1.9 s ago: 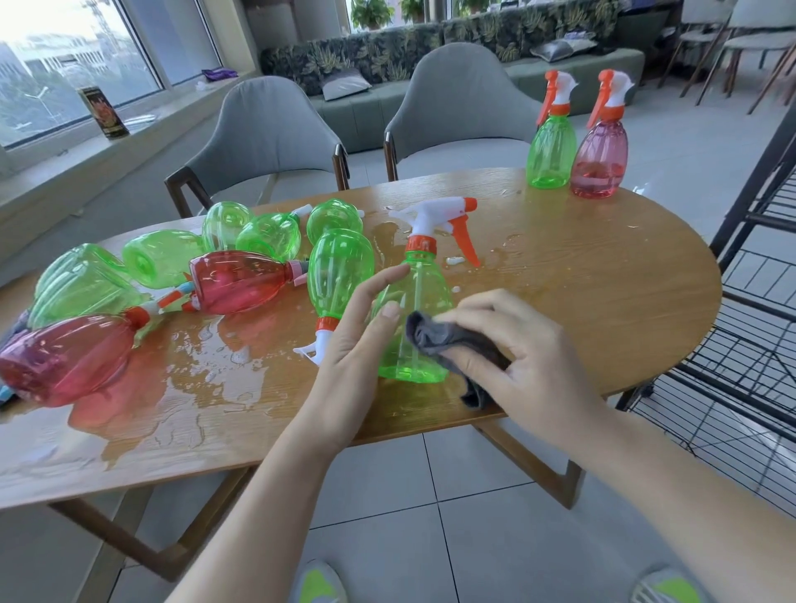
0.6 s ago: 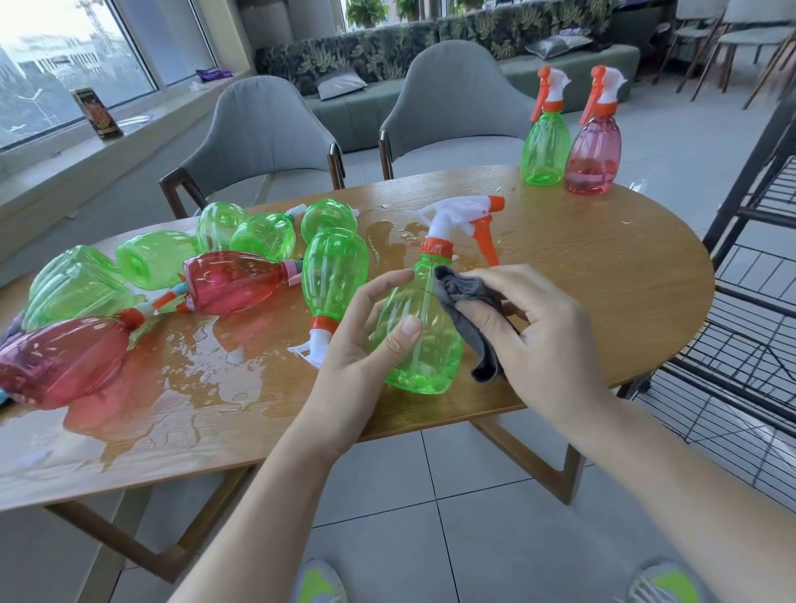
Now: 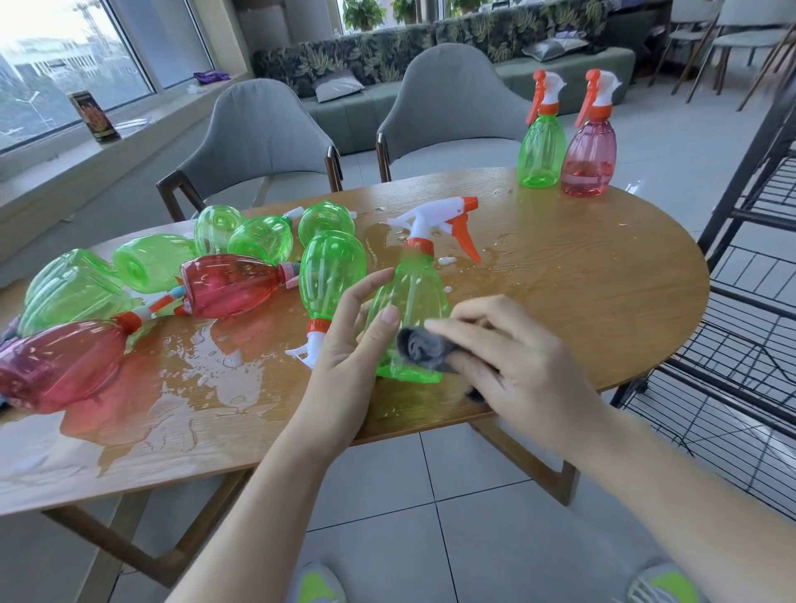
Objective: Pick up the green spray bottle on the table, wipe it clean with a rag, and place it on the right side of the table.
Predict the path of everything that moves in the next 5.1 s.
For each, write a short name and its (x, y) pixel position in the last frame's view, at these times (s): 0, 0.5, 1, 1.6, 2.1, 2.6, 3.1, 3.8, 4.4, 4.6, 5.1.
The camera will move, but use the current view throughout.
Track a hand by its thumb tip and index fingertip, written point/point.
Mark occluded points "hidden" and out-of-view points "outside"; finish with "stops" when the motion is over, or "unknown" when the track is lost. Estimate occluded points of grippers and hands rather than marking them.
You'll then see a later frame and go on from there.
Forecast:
green spray bottle with white and orange trigger: (412, 301) (406, 310) (413, 302) (412, 318) (412, 308) (411, 306) (428, 324) (426, 266) (458, 266) stops
dark gray rag: (430, 351) (449, 334) (440, 354) (455, 315) (455, 336) (425, 380) (478, 300) (482, 336) (516, 275) (534, 290) (511, 316)
left hand: (400, 307)/(398, 270) (378, 310)/(405, 277) (386, 304)/(410, 277) (387, 309)/(401, 282) (413, 317)/(405, 274) (411, 313)/(404, 273) (414, 335)/(414, 282) (406, 241)/(403, 215) (462, 244)/(459, 220) (458, 239)/(453, 213) (456, 233)/(438, 210)
right hand: (450, 339)/(438, 313) (455, 319)/(452, 293) (447, 346)/(438, 322) (463, 301)/(458, 273) (459, 323)/(450, 298) (441, 367)/(428, 346) (475, 283)/(470, 258) (494, 321)/(488, 296) (533, 259)/(539, 244) (549, 266)/(557, 255) (518, 291)/(520, 282)

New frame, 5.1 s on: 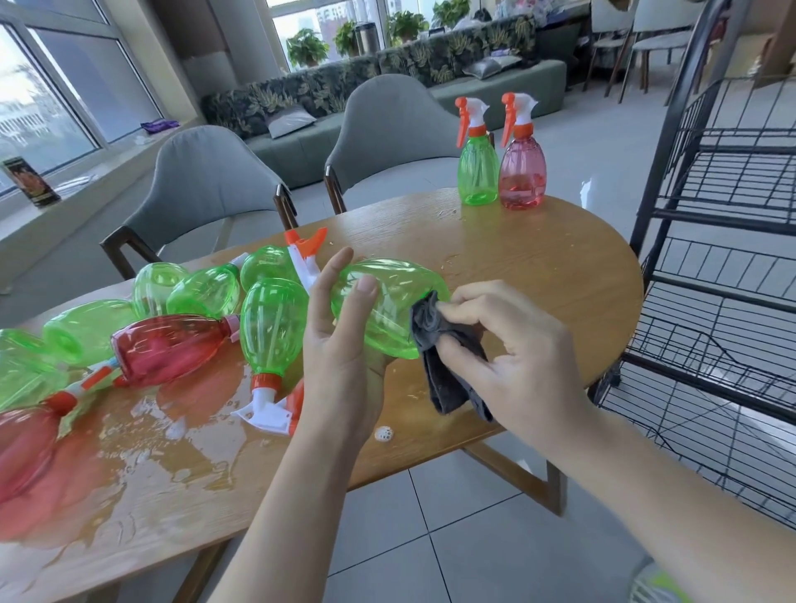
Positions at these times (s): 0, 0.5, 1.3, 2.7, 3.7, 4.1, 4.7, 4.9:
green spray bottle with white and orange trigger: (383, 301) (362, 315) (401, 328) (407, 325) (391, 324) (392, 325) (381, 327) (382, 327)
dark gray rag: (445, 351) (480, 293) (430, 262) (445, 248) (492, 284) (457, 271) (480, 314) (501, 299)
left hand: (374, 276)/(361, 252) (383, 292)/(335, 243) (443, 373)/(408, 281) (444, 376)/(393, 313) (429, 372)/(367, 315) (428, 378)/(366, 320) (417, 377)/(357, 320) (421, 381)/(361, 319)
right hand: (449, 324)/(449, 314) (486, 261)/(493, 248) (430, 228)/(460, 228) (443, 249)/(444, 227) (484, 255)/(487, 232) (455, 232)/(440, 218) (461, 284)/(443, 260) (484, 275)/(473, 247)

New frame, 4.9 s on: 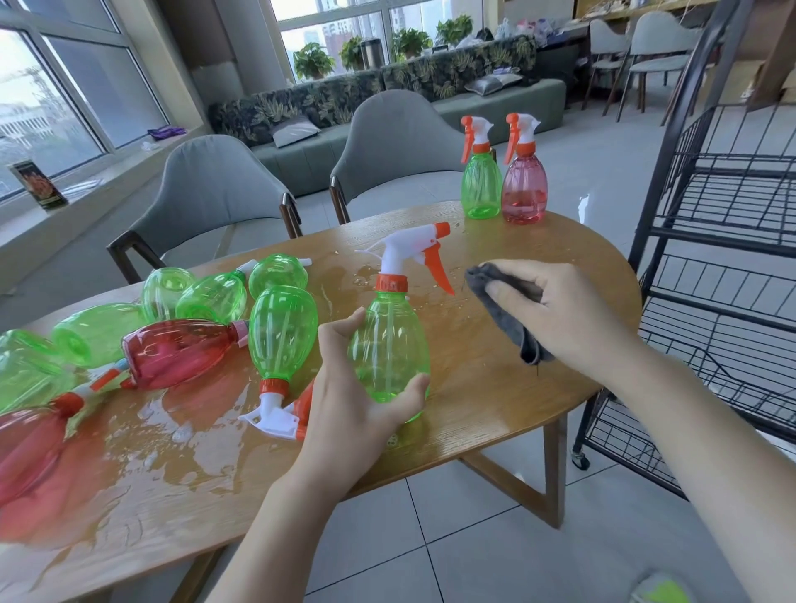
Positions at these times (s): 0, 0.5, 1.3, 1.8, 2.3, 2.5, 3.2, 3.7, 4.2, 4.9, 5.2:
green spray bottle with white and orange trigger: (391, 336) (417, 349) (395, 334) (410, 339) (435, 346) (434, 347) (408, 347) (398, 338) (402, 348) (407, 333) (420, 339)
dark gray rag: (505, 311) (530, 289) (477, 341) (466, 345) (477, 356) (478, 344) (463, 336) (444, 327) (417, 296) (459, 236) (437, 228)
left hand: (427, 389)/(370, 327) (429, 407)/(410, 324) (425, 382)/(372, 299) (437, 395)/(400, 310) (463, 413)/(440, 329) (473, 414)/(413, 309) (442, 396)/(395, 304) (444, 391)/(384, 300) (455, 393)/(397, 296) (444, 386)/(397, 301) (452, 392)/(410, 303)
right hand: (490, 287)/(478, 260) (502, 251)/(490, 250) (458, 294)/(449, 303) (452, 293)/(444, 311) (422, 282)/(449, 316) (416, 280)/(446, 312) (406, 289)/(409, 298) (422, 279)/(423, 270) (405, 298)/(409, 264) (457, 238)/(466, 214) (443, 232)/(446, 206)

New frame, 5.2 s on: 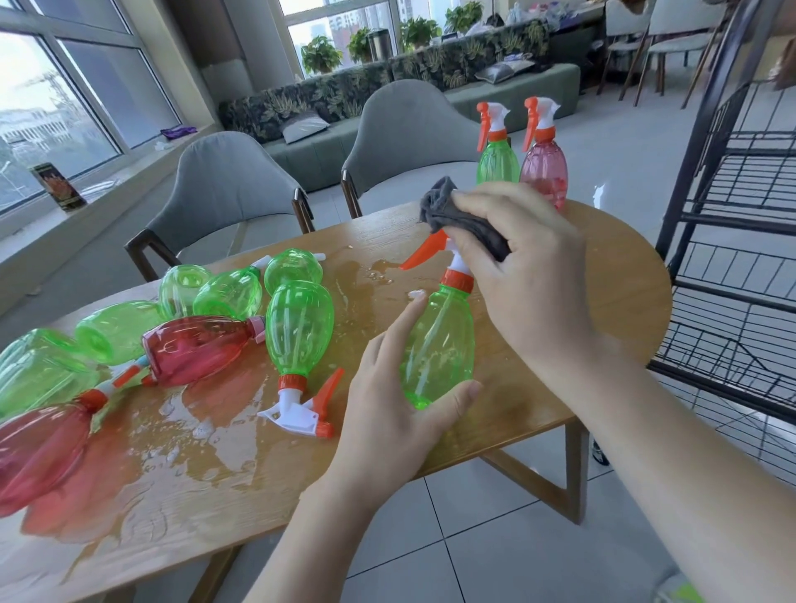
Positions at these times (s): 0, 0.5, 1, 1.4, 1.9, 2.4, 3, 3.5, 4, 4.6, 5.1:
green spray bottle with white and orange trigger: (442, 333) (441, 336) (437, 334) (439, 335) (438, 334) (455, 324) (579, 192) (587, 181) stops
dark gray rag: (458, 218) (444, 265) (471, 248) (492, 247) (487, 275) (552, 275) (674, 256) (701, 256) (667, 270) (461, 384) (441, 396)
left hand: (475, 388)/(430, 297) (479, 386)/(437, 298) (476, 385)/(431, 298) (472, 391)/(430, 301) (476, 387)/(433, 298) (489, 375)/(443, 290) (610, 215)/(544, 194) (611, 208)/(555, 184) (589, 211)/(521, 200) (339, 419)/(279, 364) (338, 418)/(278, 363)
right hand: (464, 222)/(467, 194) (443, 274)/(443, 249) (465, 255)/(468, 224) (491, 253)/(488, 226) (478, 278)/(472, 255) (543, 272)/(540, 256) (671, 244)/(667, 234) (696, 244)/(695, 238) (659, 247)/(661, 235) (440, 349)/(441, 335) (419, 364)/(417, 351)

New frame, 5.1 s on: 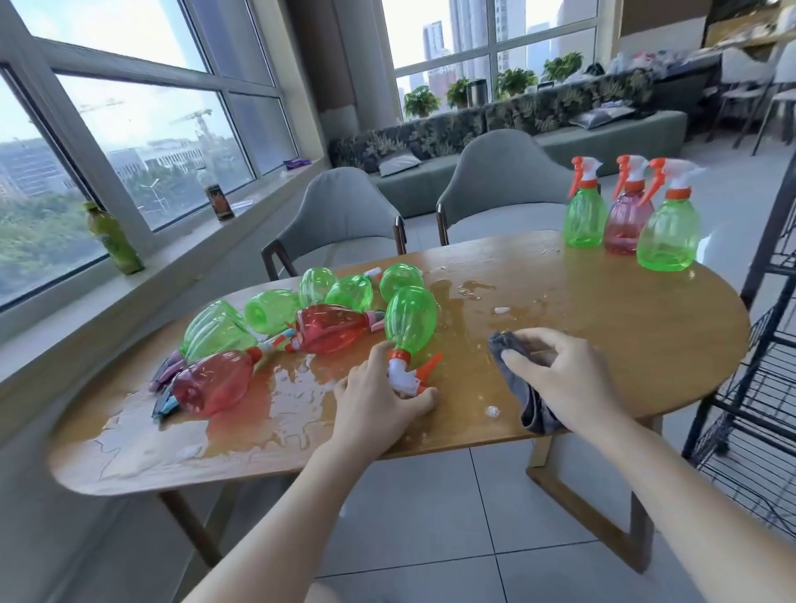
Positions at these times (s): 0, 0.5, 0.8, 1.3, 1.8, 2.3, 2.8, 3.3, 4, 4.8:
green spray bottle with white and orange trigger: (409, 326) (421, 327) (431, 316) (429, 313) (430, 313) (479, 338) (479, 343) (477, 345) (474, 339) (478, 346)
dark gray rag: (522, 380) (531, 379) (524, 376) (525, 371) (524, 353) (545, 342) (513, 321) (514, 343) (489, 403) (515, 346)
left hand: (437, 388)/(394, 342) (425, 312)/(394, 289) (448, 266)/(421, 251) (448, 302)/(396, 233) (450, 347)/(427, 285) (492, 388)/(466, 311) (491, 391)/(476, 312) (497, 385)/(476, 312) (468, 341)/(463, 310) (483, 349)/(471, 314)
right hand: (507, 354)/(506, 344) (514, 351)/(515, 342) (507, 348)/(509, 338) (508, 344)/(511, 334) (508, 330)/(511, 316) (531, 325)/(531, 302) (499, 319)/(491, 302) (505, 348)/(496, 325) (497, 400)/(484, 383) (510, 346)/(505, 325)

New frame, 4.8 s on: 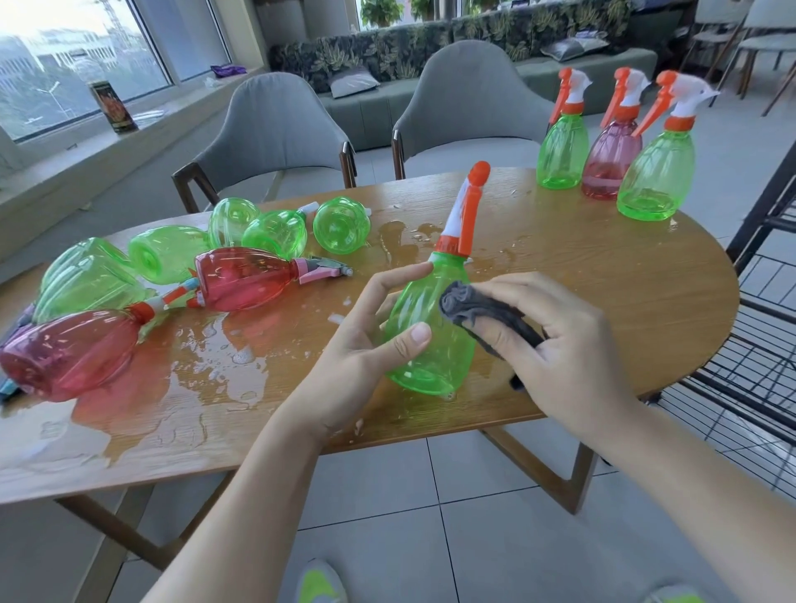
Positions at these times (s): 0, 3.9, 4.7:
green spray bottle with white and orange trigger: (434, 316) (420, 311) (415, 303)
dark gray rag: (483, 316) (464, 325) (455, 336)
left hand: (440, 322)/(427, 269) (410, 299)/(427, 263) (412, 296)/(416, 260)
right hand: (475, 316)/(471, 286) (461, 314)/(457, 290) (447, 338)/(451, 319)

